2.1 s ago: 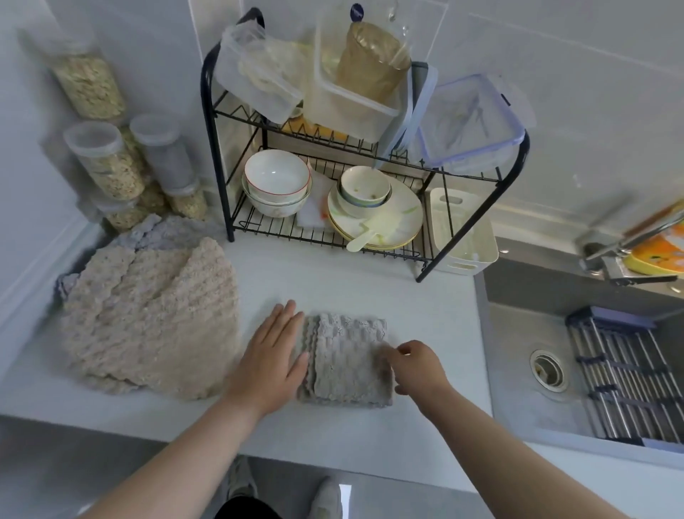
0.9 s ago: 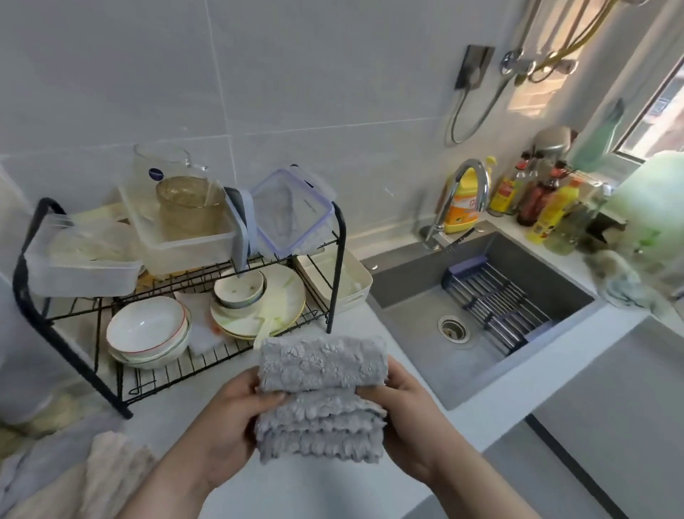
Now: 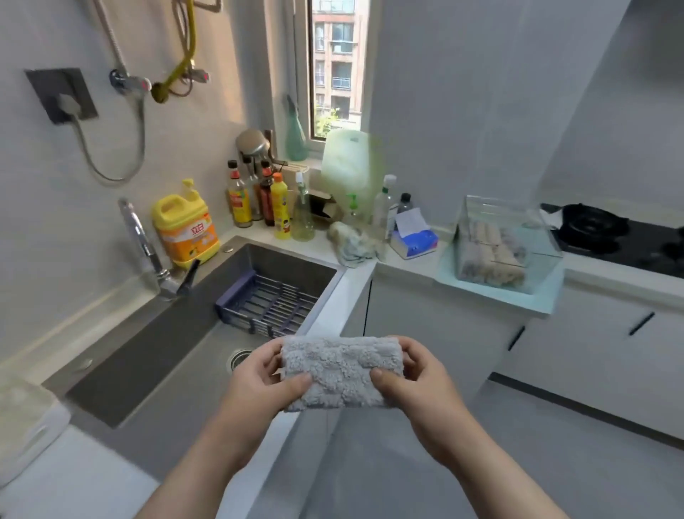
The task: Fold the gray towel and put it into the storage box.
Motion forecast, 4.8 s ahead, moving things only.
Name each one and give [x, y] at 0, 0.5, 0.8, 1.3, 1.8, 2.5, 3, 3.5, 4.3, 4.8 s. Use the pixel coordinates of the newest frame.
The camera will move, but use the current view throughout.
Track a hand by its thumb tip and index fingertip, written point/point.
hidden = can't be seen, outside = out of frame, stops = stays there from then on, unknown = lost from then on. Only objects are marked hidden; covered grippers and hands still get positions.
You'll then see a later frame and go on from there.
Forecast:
gray towel: [342, 371] [517, 282] [516, 224] [571, 203] [579, 211] [509, 265] [509, 260] [512, 264] [519, 259] [519, 259]
left hand: [313, 382]/[309, 345] [493, 277]/[487, 258] [492, 231]/[492, 216] [551, 219]/[549, 210] [534, 262]/[523, 270] [509, 264]/[505, 270] [513, 259]/[498, 270] [510, 263]/[504, 267] [502, 180]/[496, 194] [499, 172]/[504, 180]
right hand: [374, 379]/[371, 351] [535, 294]/[537, 282] [535, 240]/[530, 233] [580, 203]/[564, 206] [581, 211]/[579, 206] [516, 256]/[507, 260] [517, 243]/[505, 257] [516, 245]/[501, 258] [512, 211]/[510, 225] [534, 181]/[526, 187]

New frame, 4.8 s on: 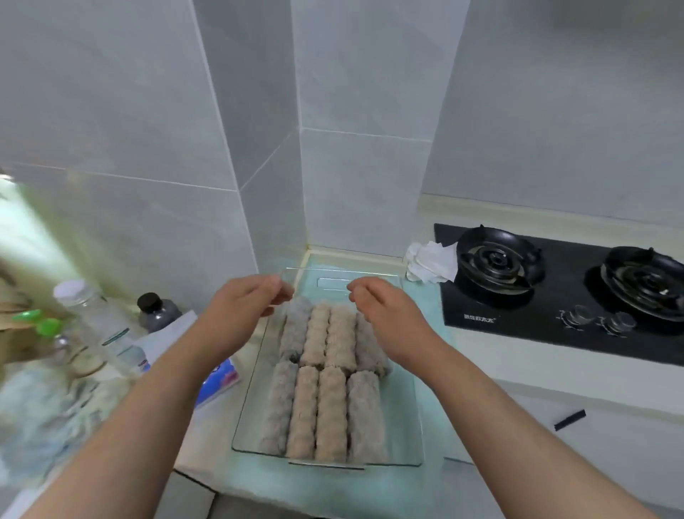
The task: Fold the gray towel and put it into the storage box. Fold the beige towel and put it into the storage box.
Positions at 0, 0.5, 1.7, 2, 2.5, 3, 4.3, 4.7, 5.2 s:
left hand: [277, 275]/[294, 291] outside unknown
right hand: [358, 287]/[347, 297] [298, 490]/[274, 490] unknown

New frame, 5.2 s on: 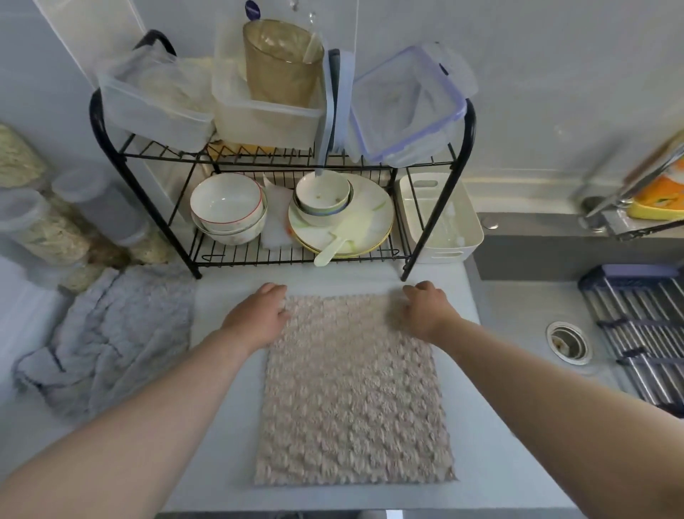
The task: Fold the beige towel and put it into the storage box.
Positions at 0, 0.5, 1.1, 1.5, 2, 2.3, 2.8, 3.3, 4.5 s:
beige towel: [351, 387] [352, 379] [353, 402] [354, 408] [354, 417] [364, 421] [375, 390] [365, 383] [346, 410]
left hand: [287, 308]/[285, 287] [280, 308]/[288, 304] [280, 462]/[289, 456] [268, 475]/[278, 466] [291, 494]/[278, 486] [341, 456]/[331, 389] [376, 418]/[354, 348] [261, 403]/[244, 364] [304, 404]/[291, 332]
right hand: [403, 311]/[408, 300] [405, 312]/[409, 309] [441, 449]/[426, 429] [445, 465]/[439, 466] [434, 493]/[437, 484] [437, 414]/[445, 416] [440, 376]/[438, 373] [423, 365]/[415, 342] [368, 409]/[361, 382]

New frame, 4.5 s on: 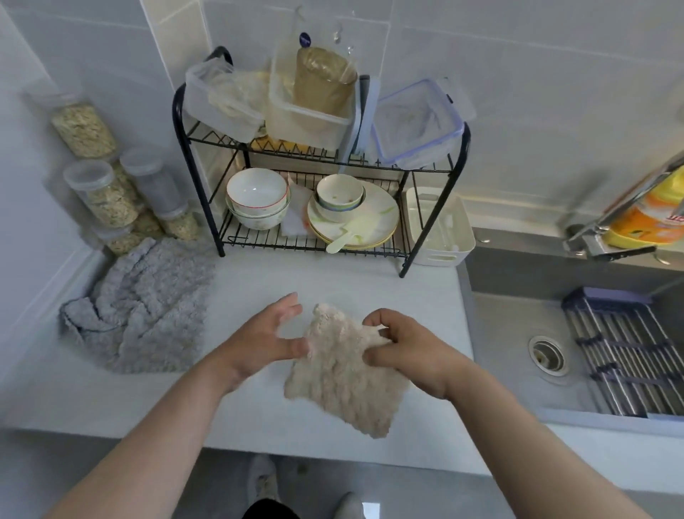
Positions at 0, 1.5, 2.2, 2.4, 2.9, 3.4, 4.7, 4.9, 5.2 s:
beige towel: [344, 369] [414, 310] hidden hidden hidden hidden outside outside outside
left hand: [316, 341]/[305, 297] [377, 304]/[393, 270] outside unknown
right hand: [365, 358]/[361, 336] [436, 348]/[454, 317] unknown

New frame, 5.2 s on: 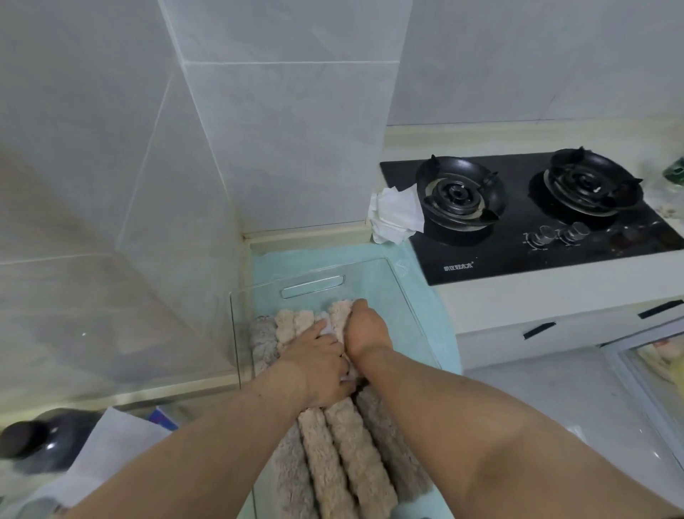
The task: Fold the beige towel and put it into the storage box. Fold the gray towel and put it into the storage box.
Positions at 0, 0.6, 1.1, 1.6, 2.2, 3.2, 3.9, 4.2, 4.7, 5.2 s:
beige towel: [341, 324] [365, 349] [359, 338] [371, 338] [368, 337] [429, 393] [429, 393] hidden hidden hidden
left hand: [354, 380]/[339, 370] [358, 382]/[359, 373] [356, 383]/[350, 378] [366, 379]/[362, 370] [371, 389]/[377, 355] outside unknown
right hand: [360, 316]/[355, 315] [353, 310]/[342, 313] [361, 294]/[348, 313] [366, 292]/[355, 314] [364, 280]/[365, 310] [459, 389]/[438, 397] unknown

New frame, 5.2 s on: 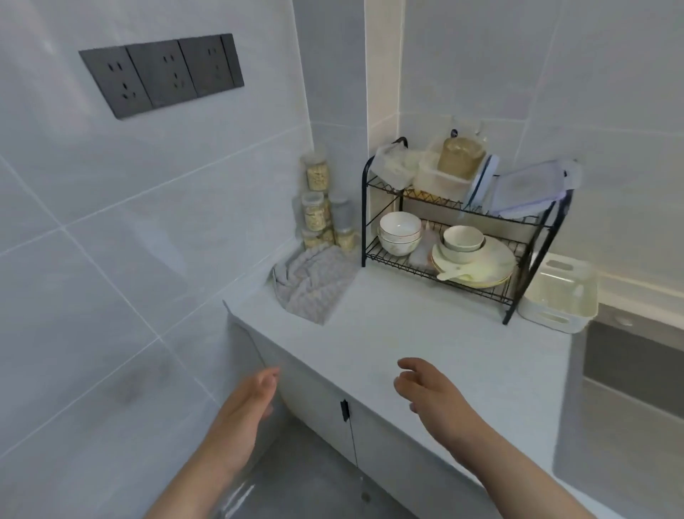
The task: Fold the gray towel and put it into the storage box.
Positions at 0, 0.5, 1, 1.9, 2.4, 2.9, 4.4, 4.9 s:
gray towel: [314, 280] [314, 280] [318, 286] [388, 345] [399, 339] [388, 358] [409, 339] [409, 347]
left hand: [269, 379]/[283, 368] [309, 261]/[309, 254] [310, 303]/[312, 280] [381, 299]/[390, 294] [383, 284]/[384, 281] [334, 356]/[336, 358] [369, 344]/[373, 328] [369, 342]/[376, 326]
right hand: [398, 377]/[396, 360] [337, 281]/[338, 274] [317, 298]/[332, 277] [433, 331]/[447, 328] [471, 316]/[474, 316] [434, 422]/[432, 424] [416, 329]/[423, 327] [410, 358]/[430, 335]

